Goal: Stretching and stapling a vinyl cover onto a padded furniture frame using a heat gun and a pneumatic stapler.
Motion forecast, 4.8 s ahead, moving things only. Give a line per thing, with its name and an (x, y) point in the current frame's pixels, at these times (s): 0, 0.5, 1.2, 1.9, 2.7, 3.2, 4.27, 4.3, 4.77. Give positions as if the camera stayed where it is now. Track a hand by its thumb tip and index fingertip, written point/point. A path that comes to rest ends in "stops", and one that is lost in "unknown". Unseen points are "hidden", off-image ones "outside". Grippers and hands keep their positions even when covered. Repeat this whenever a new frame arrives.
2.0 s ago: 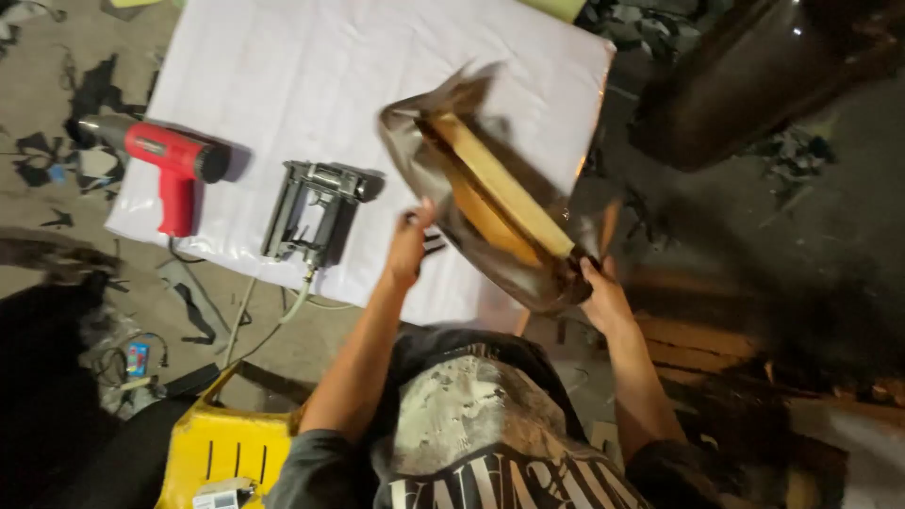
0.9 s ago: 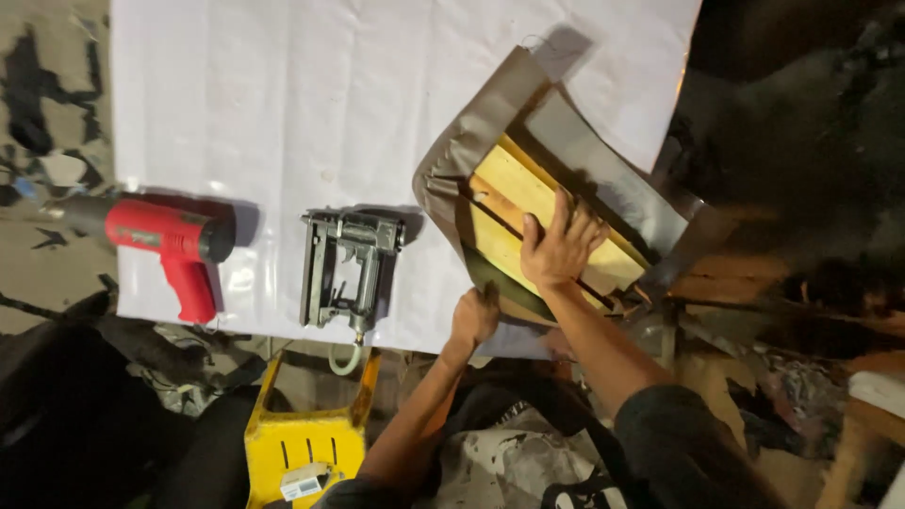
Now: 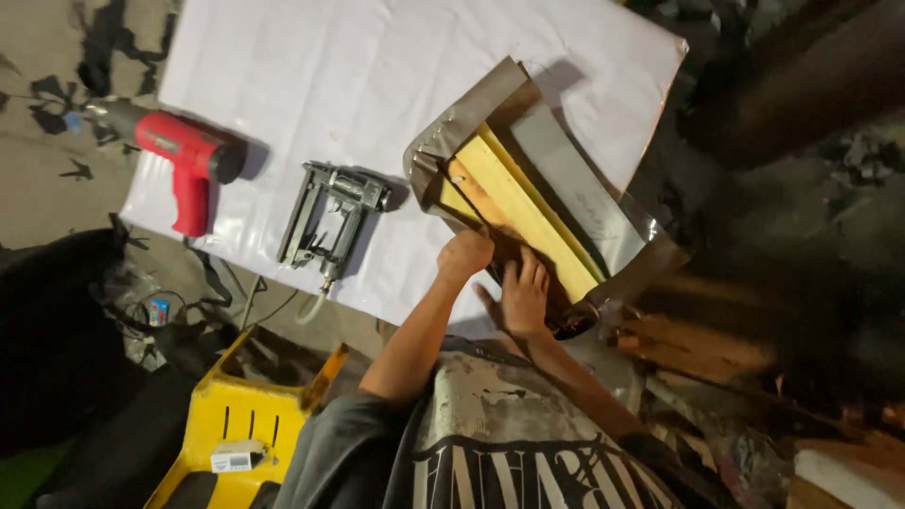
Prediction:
padded wooden frame with brown vinyl cover: (526, 212) (529, 221) (533, 214) (548, 210) (517, 224) (524, 215) (509, 233) stops
grey metal pneumatic stapler: (332, 219) (332, 219) (332, 219) (332, 219) (332, 219) (332, 219) (414, 306) (418, 305) (440, 297)
left hand: (486, 234)/(474, 249) (520, 219)/(523, 177) (538, 198)/(536, 185) (563, 244)/(572, 211) (531, 256)/(557, 225) (428, 179)/(407, 167) (412, 340)/(412, 329) (416, 340)/(417, 331) (430, 335)/(424, 330)
right hand: (505, 264)/(507, 263) (529, 235)/(566, 253) (542, 220)/(554, 254) (537, 223)/(533, 222) (523, 208)/(533, 203) (540, 211)/(547, 240) (467, 258)/(485, 279) (466, 259)/(485, 279) (465, 277)/(477, 293)

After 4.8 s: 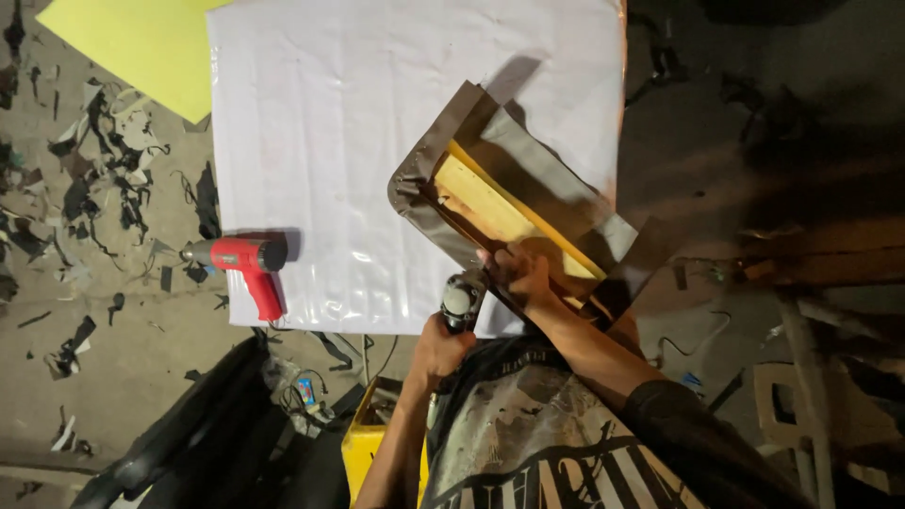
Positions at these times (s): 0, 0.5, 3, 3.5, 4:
padded wooden frame with brown vinyl cover: (509, 215) (517, 213) (518, 177) (516, 167) (538, 182)
grey metal pneumatic stapler: (462, 298) (396, 290) (363, 267) stops
left hand: (471, 336)/(464, 333) (417, 297)/(393, 285) (547, 248)/(569, 225) (557, 235)/(575, 198) (572, 252)/(577, 201)
right hand: (488, 271)/(505, 282) (507, 292)/(524, 273) unknown

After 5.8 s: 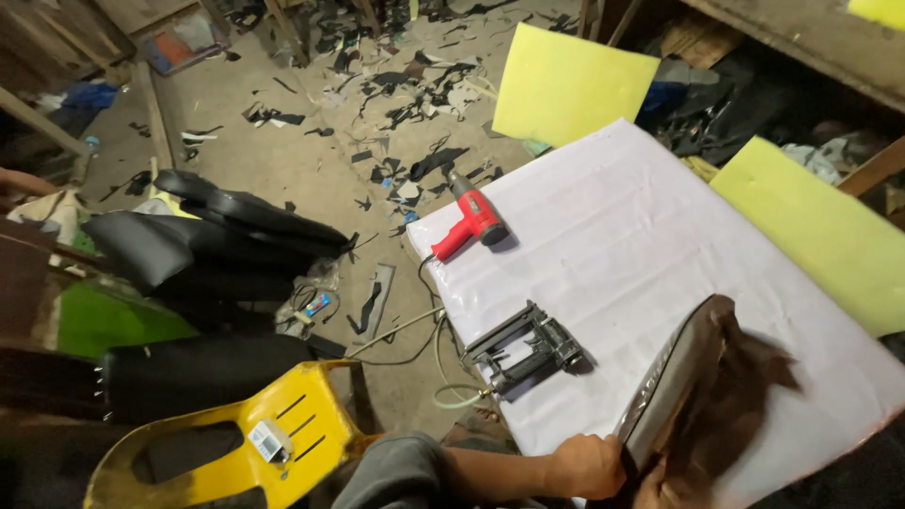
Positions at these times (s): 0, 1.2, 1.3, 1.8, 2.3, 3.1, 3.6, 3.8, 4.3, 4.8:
padded wooden frame with brown vinyl cover: (679, 403) (674, 413) (672, 410) (656, 397) (626, 390) (633, 389) (628, 379) (654, 404) (640, 391) (613, 378)
grey metal pneumatic stapler: (529, 352) (524, 346) (519, 345) (515, 374) (553, 398) (511, 437) (490, 449) (495, 446) (523, 477) (532, 474)
left hand: (622, 466)/(606, 451) (544, 381)/(533, 339) (537, 376)/(526, 334) (507, 402)/(504, 393) (541, 424)/(526, 408) (502, 468)/(496, 452) (482, 473)/(475, 457) (490, 475)/(481, 454) outside/(519, 469) (526, 498)/(521, 481)
right hand: (671, 455)/(685, 448) (658, 476)/(631, 496) (655, 476)/(629, 497) (605, 434)/(602, 464) (570, 439)/(572, 446) (577, 443)/(595, 462) (595, 474)/(604, 494) (647, 494)/(647, 502) (596, 472)/(601, 491) (577, 461)/(592, 482)

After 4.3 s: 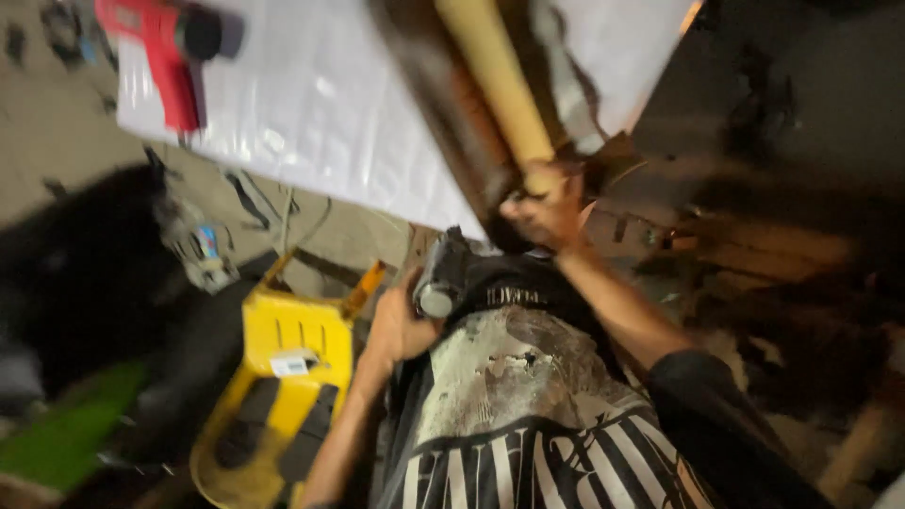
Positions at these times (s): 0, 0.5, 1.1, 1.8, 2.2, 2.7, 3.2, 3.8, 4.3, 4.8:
padded wooden frame with brown vinyl cover: (495, 85) (463, 94) (466, 93) (473, 89) (484, 99) (535, 152) (526, 124) (522, 84) (523, 102) (516, 120)
grey metal pneumatic stapler: (441, 279) (453, 256) (487, 276) (411, 258) (337, 173) (340, 152) stops
left hand: (453, 310)/(437, 271) (462, 282)/(451, 267) (493, 302)/(477, 283) (418, 284)/(400, 263) (366, 182)/(327, 159) (400, 99)/(389, 62) (451, 58)/(457, 22) (492, 87)/(501, 53) (516, 126)/(527, 89) (514, 120)/(508, 86)
right hand: (505, 203)/(520, 211) (485, 205)/(510, 207) (489, 203)/(514, 208) (474, 229)/(476, 186) (492, 224)/(481, 149) (576, 251)/(591, 192) (494, 80)/(511, 99) (503, 70)/(511, 90) (506, 86)/(501, 83) (489, 94)/(489, 92)

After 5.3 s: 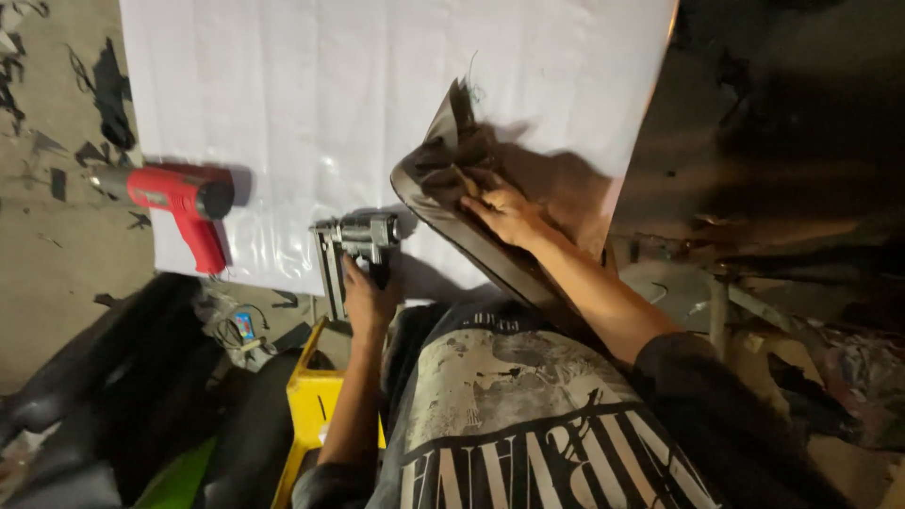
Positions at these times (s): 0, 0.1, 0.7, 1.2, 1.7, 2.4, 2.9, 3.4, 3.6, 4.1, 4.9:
padded wooden frame with brown vinyl cover: (488, 229) (485, 234) (486, 263) (488, 266) (485, 268) (475, 273) (476, 247) (473, 233) (475, 238) (499, 261) (495, 273)
grey metal pneumatic stapler: (355, 260) (353, 259) (378, 327) (399, 327) (393, 345) (312, 257) (312, 257) (312, 257) (312, 257) (310, 250) (363, 341)
left hand: (397, 270)/(343, 252) (394, 273)/(342, 250) (383, 367)/(377, 338) (401, 364)/(397, 349) (395, 385)/(393, 362) (354, 272)/(322, 233) (411, 217)/(407, 205) (415, 190)/(411, 192) (390, 196)/(382, 194) (333, 281)/(298, 257) (382, 362)/(375, 351)
right hand: (460, 201)/(466, 201) (454, 206)/(466, 211) (399, 266)/(427, 266) (403, 260)/(430, 265) (399, 266)/(426, 265) (436, 297)/(448, 250) (425, 210)/(440, 210) (441, 196)/(448, 206) (438, 203)/(448, 199) (390, 260)/(426, 264) (374, 292)/(405, 299)

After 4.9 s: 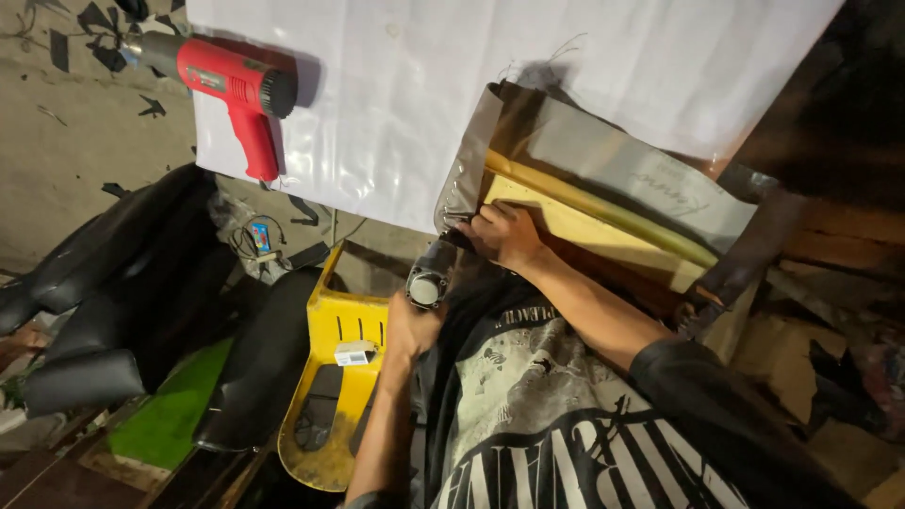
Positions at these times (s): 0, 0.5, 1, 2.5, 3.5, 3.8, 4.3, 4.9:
padded wooden frame with brown vinyl cover: (594, 223) (591, 222) (596, 229) (613, 197) (596, 173) (593, 187) (572, 204) (659, 145)
grey metal pneumatic stapler: (433, 274) (454, 287) (400, 266) (389, 167) stops
left hand: (451, 299)/(440, 286) (467, 304)/(457, 298) (414, 293)/(394, 271) (439, 173)/(423, 148) (483, 120)/(457, 84) (480, 169)/(442, 139) (494, 241)/(462, 218) (469, 205)/(454, 175)
right hand: (453, 224)/(484, 236) (447, 223)/(479, 235) (488, 215)/(513, 219) (881, 192)/(828, 173) (768, 171)/(781, 163) (724, 193)/(785, 169) (564, 186)/(590, 118) (780, 217)/(851, 139)

